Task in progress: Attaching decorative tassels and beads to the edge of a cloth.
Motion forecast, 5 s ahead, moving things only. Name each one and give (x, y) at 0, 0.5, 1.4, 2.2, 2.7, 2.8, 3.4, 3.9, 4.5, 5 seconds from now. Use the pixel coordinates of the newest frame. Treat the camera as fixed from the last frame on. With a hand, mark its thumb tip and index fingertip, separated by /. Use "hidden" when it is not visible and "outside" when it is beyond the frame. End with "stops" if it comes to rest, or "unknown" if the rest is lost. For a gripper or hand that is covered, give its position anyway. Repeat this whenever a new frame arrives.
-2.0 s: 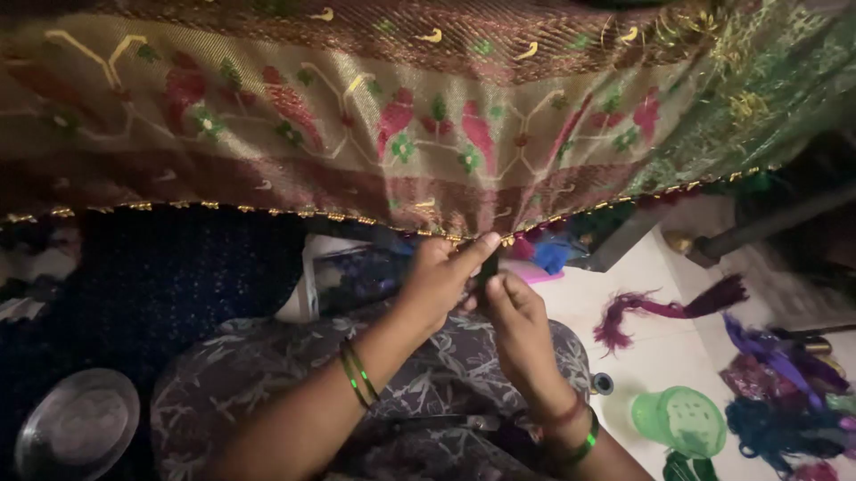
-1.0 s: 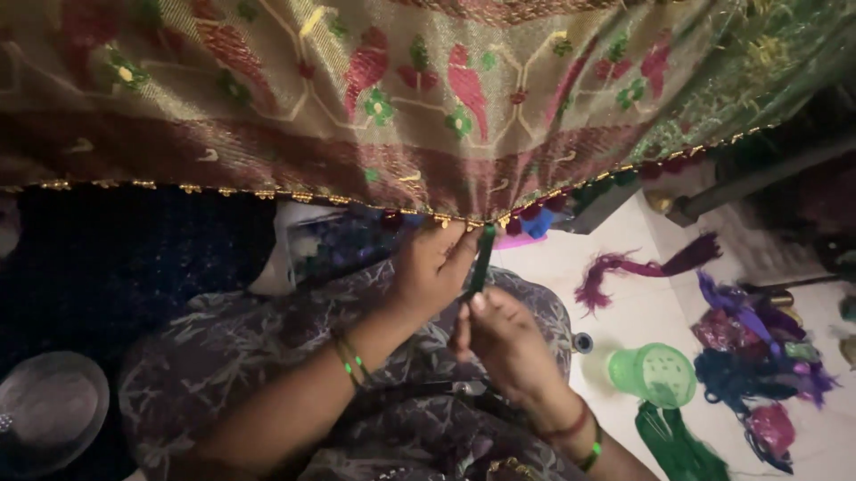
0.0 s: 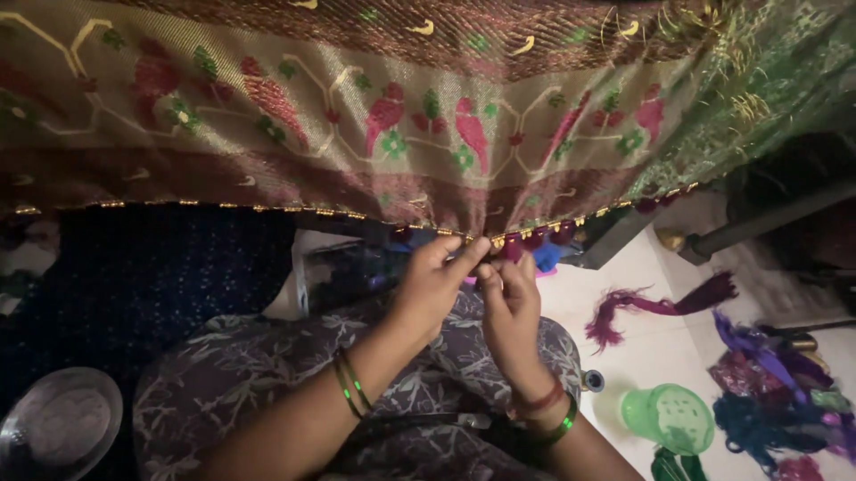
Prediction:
patterned saree with beaded edge: (428, 127) (440, 131) (416, 113) (421, 120) (430, 119) (429, 119) (429, 123) (430, 122) (434, 123) (431, 136)
pink plastic comb: (542, 273) (542, 273) (532, 261) (482, 327) (445, 412) stops
left hand: (482, 244)/(481, 259) (478, 261)/(463, 252) (482, 238)/(468, 260) (479, 233)/(487, 236) (482, 241)/(488, 245) (484, 245)/(480, 258) (470, 243)/(483, 253) (468, 243)/(482, 251) (481, 265)/(494, 259) (477, 246)/(490, 256)
right hand: (486, 264)/(487, 275) (495, 250)/(480, 266) (476, 279)/(482, 247) (503, 357)/(491, 336) (602, 143)/(622, 129) (607, 157)/(614, 152) (610, 319)/(598, 323) outside/(841, 326) (474, 332)/(458, 283) (497, 323)/(508, 269)

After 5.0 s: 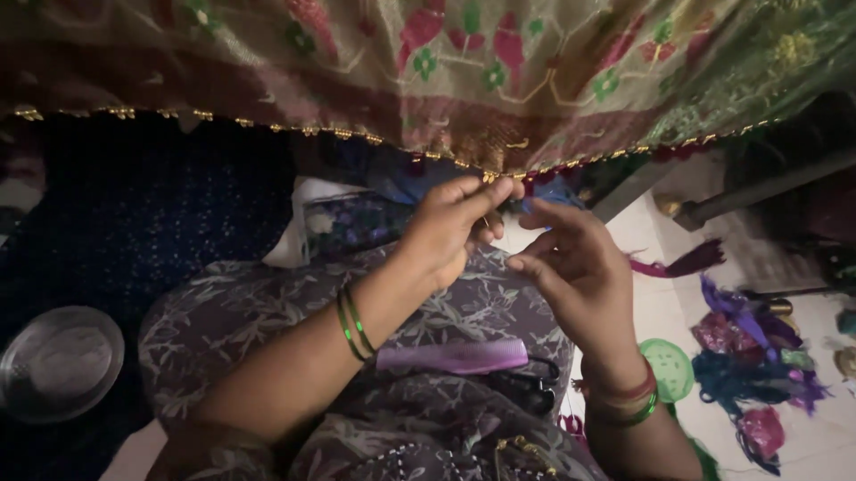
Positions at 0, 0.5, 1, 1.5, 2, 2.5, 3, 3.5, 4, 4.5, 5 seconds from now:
patterned saree with beaded edge: (461, 60) (461, 61) (471, 46) (474, 45) (460, 36) (462, 36) (454, 51) (472, 44) (465, 34) (479, 48) (478, 48)
small dark green tassel bundle with needle: hidden hidden hidden (482, 224) (477, 228) (464, 229) (451, 231) (460, 229) (468, 228) (461, 224) (460, 221)
thin gold thread: (492, 224) (501, 230) (492, 236) hidden hidden hidden hidden hidden hidden (499, 192) (510, 196)
left hand: (501, 185)/(513, 196) (498, 182)/(510, 191) (502, 193)/(510, 202) (504, 201)/(495, 204) (494, 197)/(502, 188) (469, 190)/(467, 182) (468, 197)/(469, 196) (479, 191)/(478, 183) (479, 196)/(484, 193) (484, 196)/(486, 202) (483, 193)/(485, 194)
right hand: (521, 261)/(537, 205) (519, 268)/(533, 222) (513, 256)/(513, 241) (559, 187)/(526, 173) (497, 186)/(469, 167) (486, 150)/(484, 147) (490, 207)/(490, 185) (484, 190)/(468, 172) (491, 209)/(491, 189) (517, 205)/(518, 190) (545, 219)/(547, 215)

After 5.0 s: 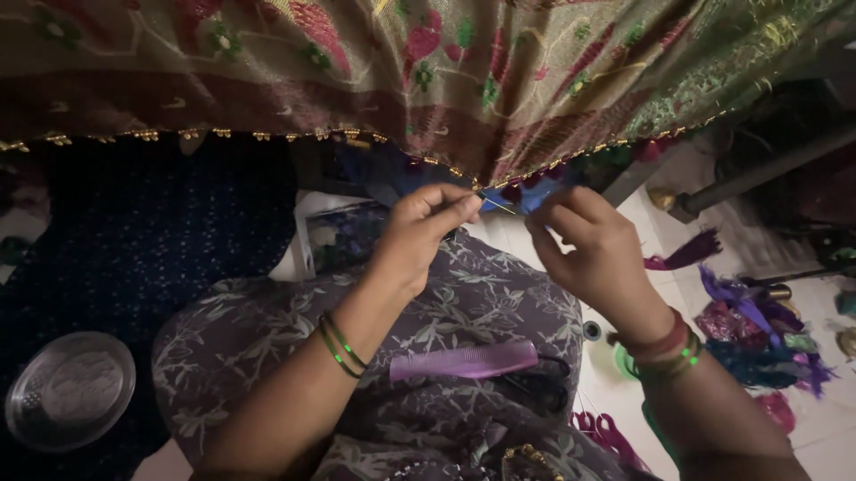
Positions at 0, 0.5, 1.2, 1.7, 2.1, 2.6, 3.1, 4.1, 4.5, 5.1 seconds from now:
patterned saree with beaded edge: (457, 64) (457, 68) (457, 68) (457, 63) (446, 67) (454, 66) (449, 63) (440, 67) (444, 64) (448, 65)
small dark green tassel bundle with needle: (452, 232) hidden hidden hidden (476, 228) (495, 219) (491, 213) (482, 220) (493, 209) (494, 203)
left hand: (472, 203)/(475, 204) (482, 208)/(483, 210) (483, 209)/(480, 200) (470, 209)/(464, 195) (484, 209)/(481, 200) (488, 195)/(477, 201) (488, 206)/(479, 204) (475, 206)/(467, 202) (485, 209)/(485, 204) (498, 233)/(496, 217)
right hand: (535, 225)/(536, 222) (506, 209)/(509, 200) (532, 231)/(510, 221) (470, 186)/(469, 175) (504, 198)/(504, 197) (505, 197)/(504, 198) (501, 196)/(499, 195) (500, 216)/(484, 194) (511, 211)/(511, 194) (504, 216)/(505, 213)

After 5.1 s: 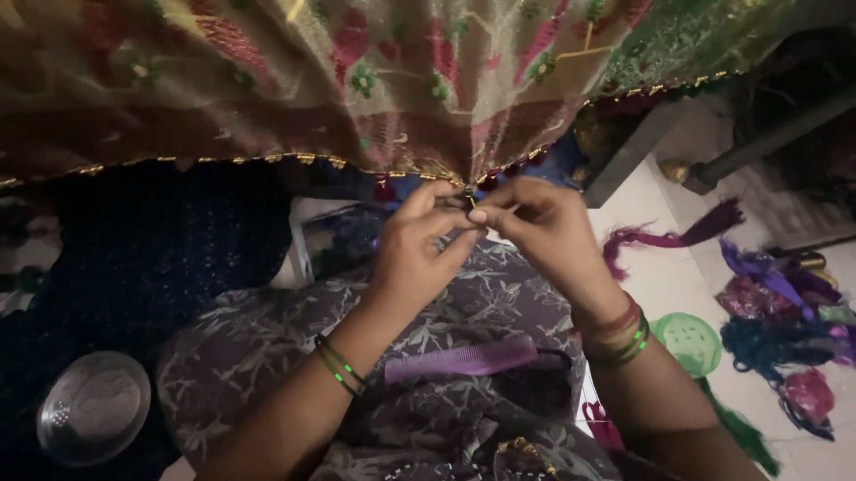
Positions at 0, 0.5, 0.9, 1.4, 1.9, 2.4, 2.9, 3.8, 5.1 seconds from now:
small dark green tassel bundle with needle: (467, 206) (465, 208) (464, 211) (464, 211) (464, 211) (464, 211) (464, 211) (441, 187) (442, 164)
black-handled scissors: (532, 377) (532, 377) (532, 377) (532, 377) (532, 377) (532, 377) (532, 377) (532, 377) (524, 247)
thin gold thread: (472, 203) (481, 198) (469, 192) (463, 188) (470, 188) (455, 201) (471, 187) (442, 178) (434, 171)
left hand: (477, 235)/(473, 219) (458, 202)/(478, 174) (453, 204)/(446, 201) (443, 184)/(438, 191) (461, 187)/(455, 187) (462, 201)/(452, 193) (446, 190)/(438, 191) (434, 206)/(431, 204) (418, 185)/(413, 186)
right hand: (482, 216)/(483, 214) (491, 212)/(490, 202) (492, 198)/(489, 187) (505, 201)/(488, 184) (483, 179)/(482, 161) (474, 194)/(465, 179) (512, 190)/(518, 187) (503, 320)/(496, 308) (554, 316)/(570, 313)

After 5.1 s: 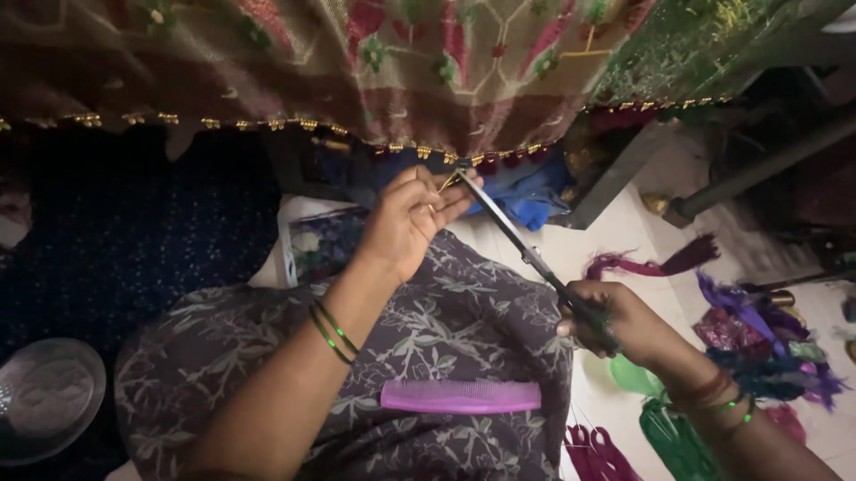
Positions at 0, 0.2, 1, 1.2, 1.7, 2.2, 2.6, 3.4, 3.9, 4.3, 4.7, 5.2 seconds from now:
small dark green tassel bundle with needle: (456, 174) (452, 181) (446, 190) (444, 197) (406, 216) (411, 236) (460, 250) (473, 284) stops
black-handled scissors: (534, 259) (547, 257) (517, 188) (504, 180) (511, 262) (498, 358) stops
left hand: (431, 193)/(427, 194) (436, 164)/(430, 147) (446, 183)/(457, 186) (445, 183)/(458, 189) (406, 194)/(419, 197) (395, 213)/(412, 213) (404, 256)/(377, 212) (390, 268)/(376, 257) (376, 263)/(359, 260) stops
right hand: (559, 329)/(573, 327) (571, 326)/(588, 320) (553, 253)/(567, 191) (535, 246)/(568, 198) (571, 310)/(550, 282) (440, 287)/(438, 257) (445, 273)/(444, 252) (623, 393)/(627, 384) (580, 374)/(591, 347) (647, 345)/(665, 343) (643, 352)/(642, 350) (631, 354)/(631, 355)

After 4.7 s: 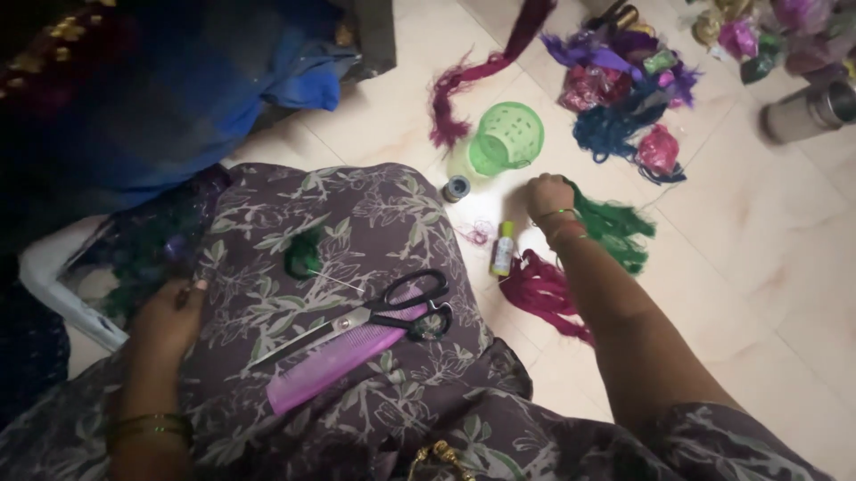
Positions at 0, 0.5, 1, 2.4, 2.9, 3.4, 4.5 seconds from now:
pink plastic comb: (341, 358) (341, 358) (341, 358) (329, 390) (335, 388) (556, 156) (455, 164)
long green thread bundle: hidden hidden hidden outside (227, 264) (391, 124) (354, 266)
left hand: (200, 284)/(186, 284) (194, 281)/(182, 281) (187, 246)/(199, 241) outside unknown
right hand: (535, 192)/(534, 190) (525, 200)/(527, 199) (535, 178)/(532, 172) (367, 399)/(329, 392) (360, 411)/(340, 392) (526, 200)/(529, 176) (451, 205)/(443, 182)

